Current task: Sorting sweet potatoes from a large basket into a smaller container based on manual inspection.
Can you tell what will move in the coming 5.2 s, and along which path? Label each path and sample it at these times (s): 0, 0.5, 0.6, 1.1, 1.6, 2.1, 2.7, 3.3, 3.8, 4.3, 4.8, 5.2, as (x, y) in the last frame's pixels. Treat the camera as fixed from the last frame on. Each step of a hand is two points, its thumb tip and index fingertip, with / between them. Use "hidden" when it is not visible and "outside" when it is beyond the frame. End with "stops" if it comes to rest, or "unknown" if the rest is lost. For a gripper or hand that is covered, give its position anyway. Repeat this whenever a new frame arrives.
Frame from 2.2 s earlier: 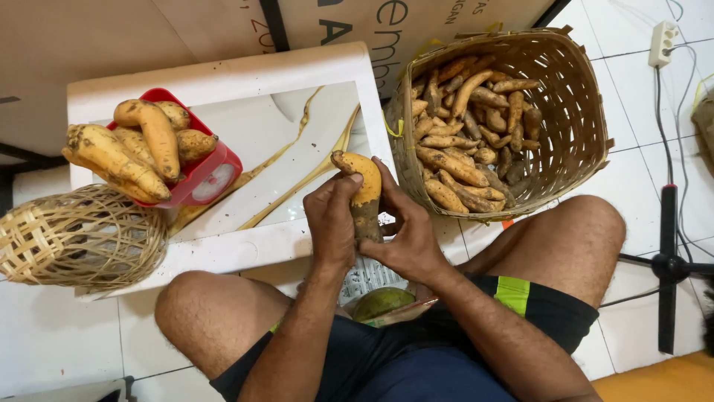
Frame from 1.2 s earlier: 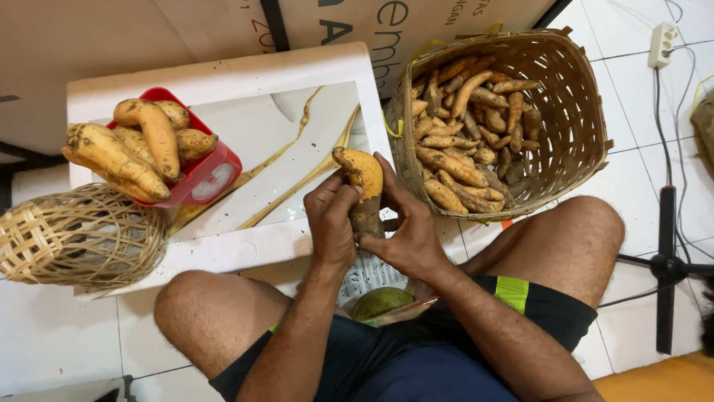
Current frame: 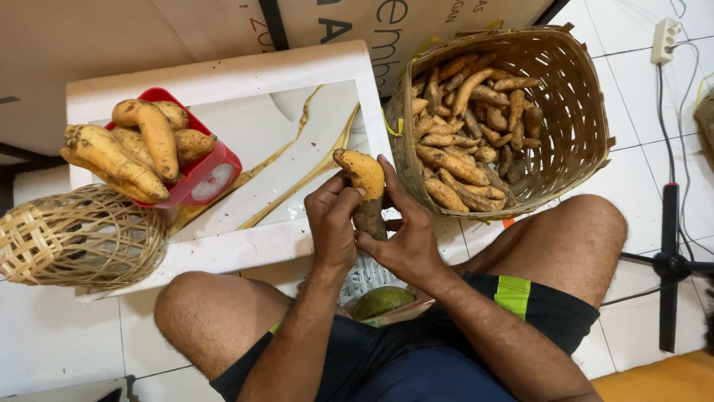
left hand: (364, 190)/(364, 196) (361, 188)/(366, 185) (358, 180)/(365, 191) (356, 179)/(361, 186) (355, 168)/(366, 179) (361, 185)/(358, 199) (357, 181)/(367, 190) (361, 184)/(367, 182) (365, 177)/(372, 171) (364, 178)/(368, 166) (360, 176)/(363, 170) (360, 177)/(364, 162)

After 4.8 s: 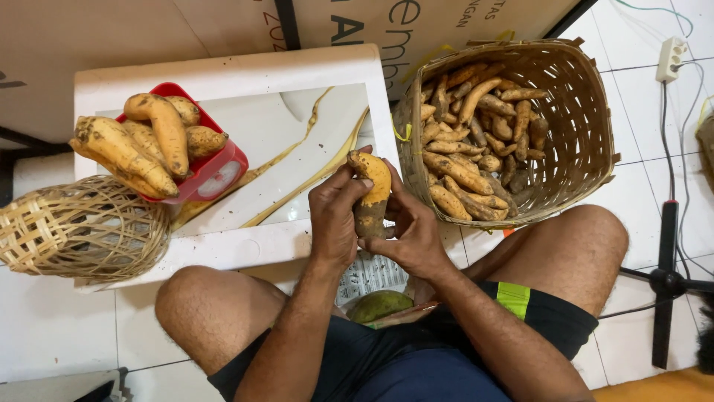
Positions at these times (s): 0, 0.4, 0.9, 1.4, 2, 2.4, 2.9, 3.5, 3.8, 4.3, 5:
right hand: (366, 241)/(387, 167) (365, 244)/(386, 169) (358, 233)/(391, 170) (354, 235)/(394, 172) (355, 237)/(394, 176) (354, 238)/(392, 178) (356, 234)/(396, 179) (358, 248)/(387, 174) stops

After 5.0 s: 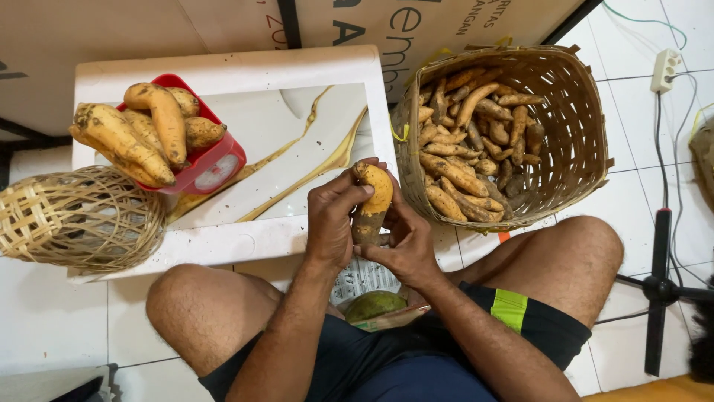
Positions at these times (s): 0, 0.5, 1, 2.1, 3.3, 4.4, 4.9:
left hand: (370, 191)/(374, 163) (359, 178)/(373, 163) (366, 189)/(372, 160) (367, 182)/(374, 166) (367, 181)/(375, 163) (372, 180)/(380, 166) (373, 193)/(376, 160)

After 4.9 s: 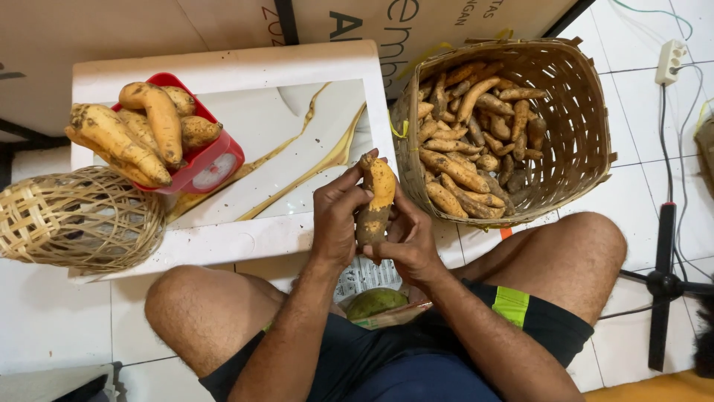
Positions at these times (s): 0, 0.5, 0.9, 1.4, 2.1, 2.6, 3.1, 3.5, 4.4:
curved, partly muddy sweet potato: (377, 203) (375, 202) (374, 205) (373, 205) (375, 206) (372, 207) (373, 206) (376, 203) (394, 198)
left hand: (369, 192)/(373, 159) (368, 190)/(370, 161) (368, 182)/(371, 163) (365, 189)/(370, 162) (364, 183)/(372, 166) (357, 166)/(366, 159) (326, 168)/(330, 169) (333, 161)/(355, 154) (355, 184)/(365, 155)
right hand: (364, 250)/(386, 176) (367, 249)/(383, 175) (366, 256)/(379, 177) (366, 251)/(378, 176) (368, 253)/(378, 178) (360, 255)/(377, 181) (361, 245)/(381, 174) (371, 231)/(385, 179) (373, 219)/(400, 189)

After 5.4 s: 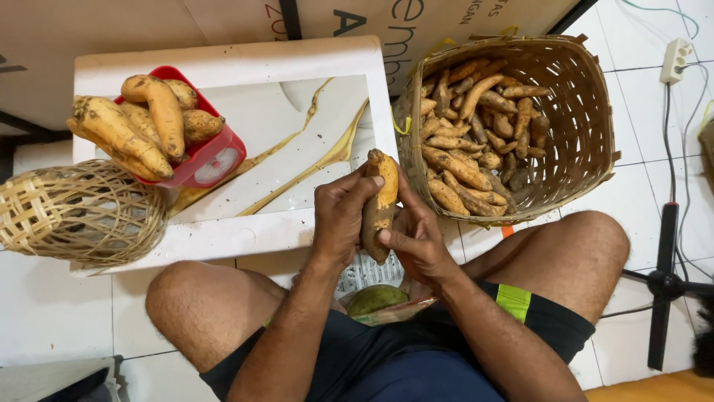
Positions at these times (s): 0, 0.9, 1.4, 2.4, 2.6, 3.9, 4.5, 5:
curved, partly muddy sweet potato: (380, 205) (381, 205) (361, 202) (375, 192) (375, 192) (378, 196) (377, 197) (382, 178)
left hand: (379, 185)/(386, 178) (377, 189)/(380, 167) (351, 180)/(350, 157) (371, 183)/(362, 140) (376, 184)/(365, 141) (376, 185)/(368, 145) (372, 185)/(368, 146) (379, 183)/(366, 134)
right hand: (385, 234)/(397, 167) (385, 233)/(392, 167) (374, 224)/(373, 164) (390, 176)/(367, 135) (393, 188)/(379, 154) (394, 185)/(380, 161) (392, 186)/(385, 157) (401, 161)/(402, 131)

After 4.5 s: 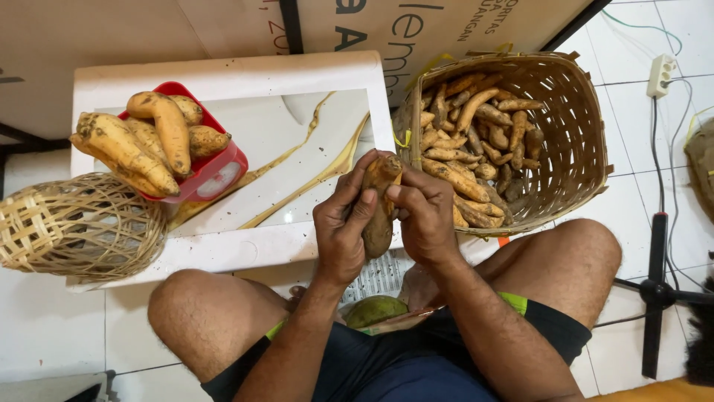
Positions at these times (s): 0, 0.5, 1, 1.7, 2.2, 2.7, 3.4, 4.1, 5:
curved, partly muddy sweet potato: (379, 204) (384, 186) (362, 186) (372, 188) stops
left hand: (375, 193)/(371, 154) (383, 191)/(370, 143) (348, 200)/(338, 137) (366, 209)/(359, 152) (370, 205)/(361, 153) (376, 211)/(354, 158) (370, 209)/(349, 159) stops
right hand: (393, 193)/(386, 165) (403, 169)/(403, 140) (377, 158)/(374, 117) (390, 163)/(387, 124) (394, 167)/(385, 128) (386, 200)/(377, 131) (389, 186)/(379, 126) (390, 183)/(376, 130) (385, 180)/(379, 137)

